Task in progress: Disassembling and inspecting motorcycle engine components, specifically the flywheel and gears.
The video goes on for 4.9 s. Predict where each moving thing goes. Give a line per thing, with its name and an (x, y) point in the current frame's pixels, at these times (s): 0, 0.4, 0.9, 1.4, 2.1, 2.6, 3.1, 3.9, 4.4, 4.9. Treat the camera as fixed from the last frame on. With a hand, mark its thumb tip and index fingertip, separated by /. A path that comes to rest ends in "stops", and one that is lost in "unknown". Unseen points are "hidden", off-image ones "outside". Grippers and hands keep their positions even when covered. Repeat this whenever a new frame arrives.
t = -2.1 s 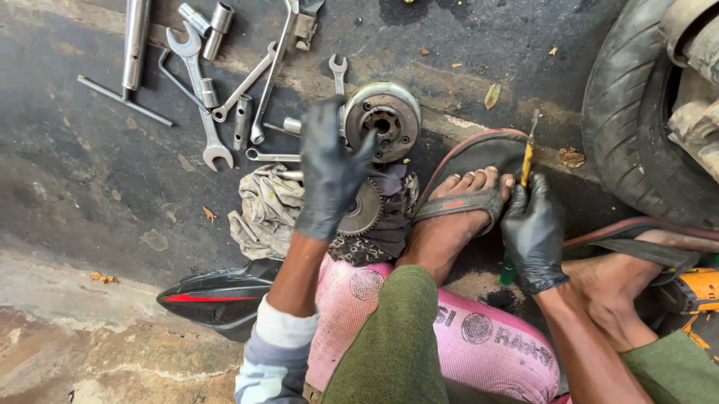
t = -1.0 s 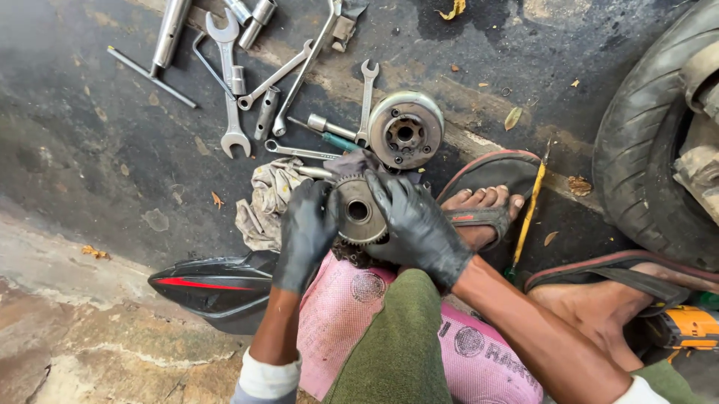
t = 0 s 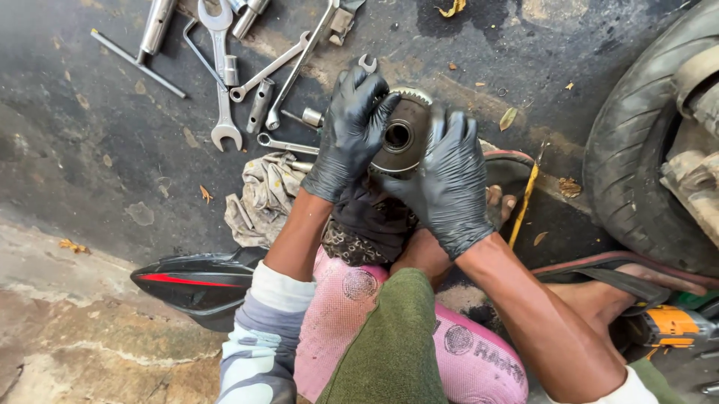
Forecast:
left hand: (393, 95)/(381, 91) (393, 99)/(377, 103) (360, 121)/(359, 134) (369, 112)/(359, 120) (413, 90)/(394, 58) (390, 91)/(367, 64) (373, 103)/(336, 92) (406, 90)/(388, 62) (409, 81)/(395, 53) (371, 86)/(359, 86)
right hand: (379, 173)/(439, 98) (408, 183)/(425, 88) (428, 130)/(388, 97) (433, 124)/(376, 90) (366, 158)/(421, 97) (436, 135)/(415, 84) (409, 160)/(385, 84) (398, 157)/(423, 95) (381, 160)/(445, 81) (406, 170)/(385, 78)

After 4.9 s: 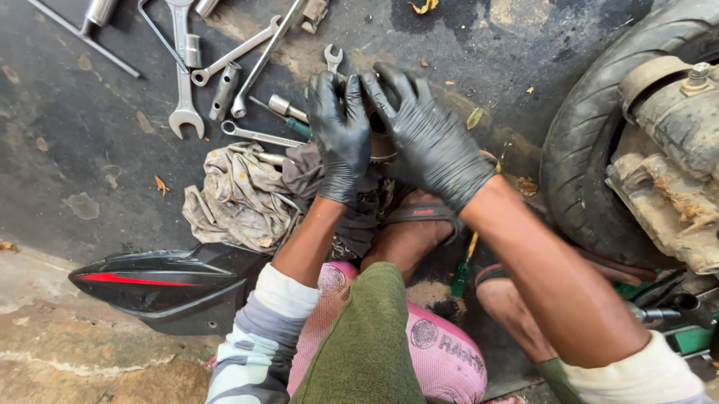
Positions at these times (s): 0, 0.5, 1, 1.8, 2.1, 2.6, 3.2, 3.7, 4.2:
toothed steel gear: (377, 126) (473, 116) (504, 165) (489, 172) (486, 172) (485, 168) (480, 171) (479, 171) (474, 167)
left hand: (352, 81)/(339, 81) (355, 126)/(353, 118) (382, 167)/(376, 126) (390, 93)/(403, 77) (375, 97)/(399, 70) (367, 105)/(386, 74) (398, 153)/(394, 125) stops
right hand: (383, 168)/(367, 74) (444, 167)/(496, 61) (487, 196)/(509, 135) (468, 203)/(492, 141) (466, 205)/(492, 140) (464, 205)/(495, 137) (459, 204)/(487, 137) (461, 205)/(484, 140) (457, 201)/(480, 133)

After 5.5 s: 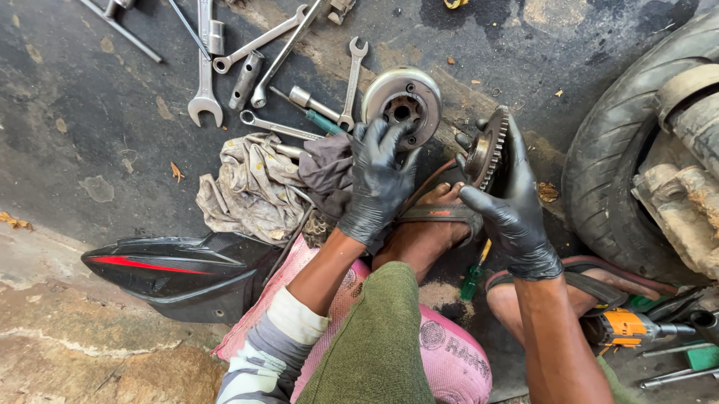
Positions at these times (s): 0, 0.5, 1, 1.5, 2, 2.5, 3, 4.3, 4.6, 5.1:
toothed steel gear: (488, 153) (487, 152) (391, 128) (389, 124) (391, 128) (376, 130) hidden (385, 133) (385, 131) (380, 138)
left hand: (415, 151)/(404, 121) (418, 150)/(414, 119) (361, 120)/(352, 118) (371, 122)/(359, 116) (383, 90)/(368, 96) (333, 84)/(350, 92) (312, 121)/(327, 127) (346, 145)/(347, 126) (348, 147)/(348, 132) (347, 151)/(350, 129)
right hand: (463, 191)/(503, 113) (456, 189)/(503, 108) (395, 170)/(378, 75) (416, 132)/(369, 69) (385, 170)/(416, 84) (390, 85)/(415, 7) (321, 66)/outside (375, 175)/(367, 87) (355, 166)/(401, 81) (406, 161)/(341, 112)

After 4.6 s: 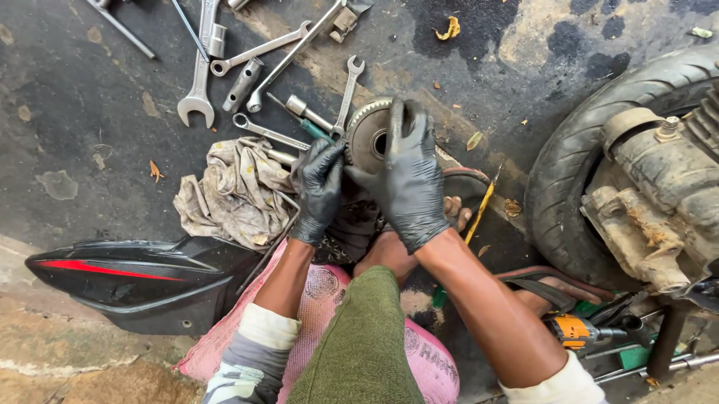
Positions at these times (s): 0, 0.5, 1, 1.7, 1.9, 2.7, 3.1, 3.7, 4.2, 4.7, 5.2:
toothed steel gear: (382, 143) (374, 150) (375, 149) (371, 157) stops
left hand: (341, 156)/(342, 142) (339, 161)/(343, 139) (337, 159)/(343, 140) (340, 160)/(344, 140) (342, 159)/(346, 140) (341, 162)/(346, 141) (340, 163)/(345, 139) (340, 163)/(344, 142) (352, 161)/(344, 144) (359, 147)/(357, 141) (366, 161)/(353, 145)
right hand: (351, 174)/(402, 98) (396, 172)/(341, 122) (371, 188)/(374, 105) (395, 169)/(350, 114) (390, 176)/(359, 114) (396, 164)/(364, 114) (369, 194)/(395, 105) (371, 193)/(416, 109) (397, 154)/(337, 139) (393, 189)/(343, 122) (390, 183)/(354, 117)

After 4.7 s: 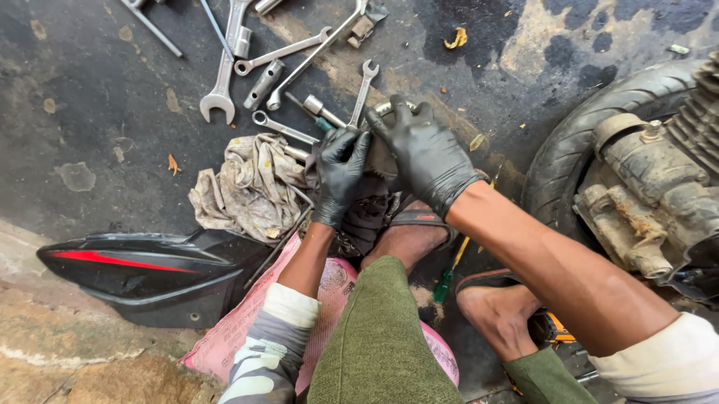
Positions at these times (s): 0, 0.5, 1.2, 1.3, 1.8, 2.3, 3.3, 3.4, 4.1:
toothed steel gear: (391, 143) (390, 141) (387, 144) (391, 144) (391, 144) (389, 144) (472, 124) stops
left hand: (368, 142)/(366, 136) (375, 155)/(363, 140) (362, 159)/(360, 142) (363, 153)/(361, 139) (363, 148)/(361, 133) (357, 149)/(357, 141) (324, 139)/(355, 131) (327, 143)/(360, 133) (441, 218)/(446, 182)
right hand: (403, 177)/(359, 114) (400, 173)/(369, 110) (394, 151)/(362, 116) (404, 151)/(347, 132) (398, 171)/(370, 111) (398, 151)/(350, 124) (445, 161)/(482, 76) (447, 161)/(468, 78) (426, 157)/(387, 164)

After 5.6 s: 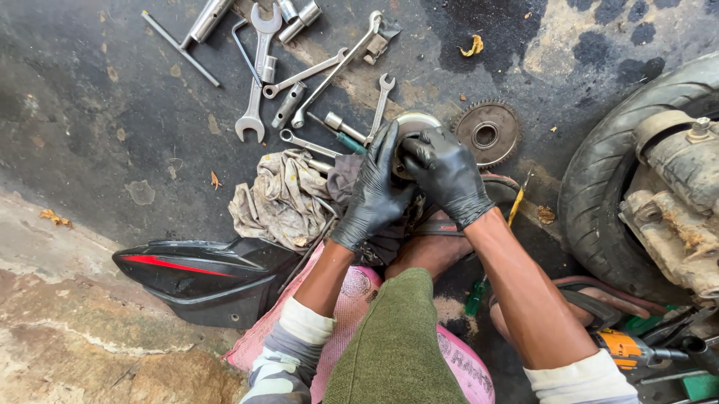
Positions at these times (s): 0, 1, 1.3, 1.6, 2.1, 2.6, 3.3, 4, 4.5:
toothed steel gear: (485, 135) (485, 135) (485, 135) (485, 135) (485, 135) (485, 135) (485, 135) (472, 136) (411, 155)
left hand: (414, 184)/(394, 125) (424, 171)/(401, 110) (434, 178)/(403, 108) (421, 175)/(387, 130) (377, 166)/(398, 169) (377, 176)/(392, 165) (410, 196)/(409, 181) (368, 168)/(371, 166) (373, 174)/(372, 169)
right hand: (407, 158)/(405, 144) (416, 162)/(410, 152) (471, 152)/(459, 146) (489, 154)/(483, 141) (423, 159)/(430, 146) (449, 156)/(447, 141) (424, 183)/(428, 177) (438, 175)/(468, 94) (407, 191)/(397, 120)

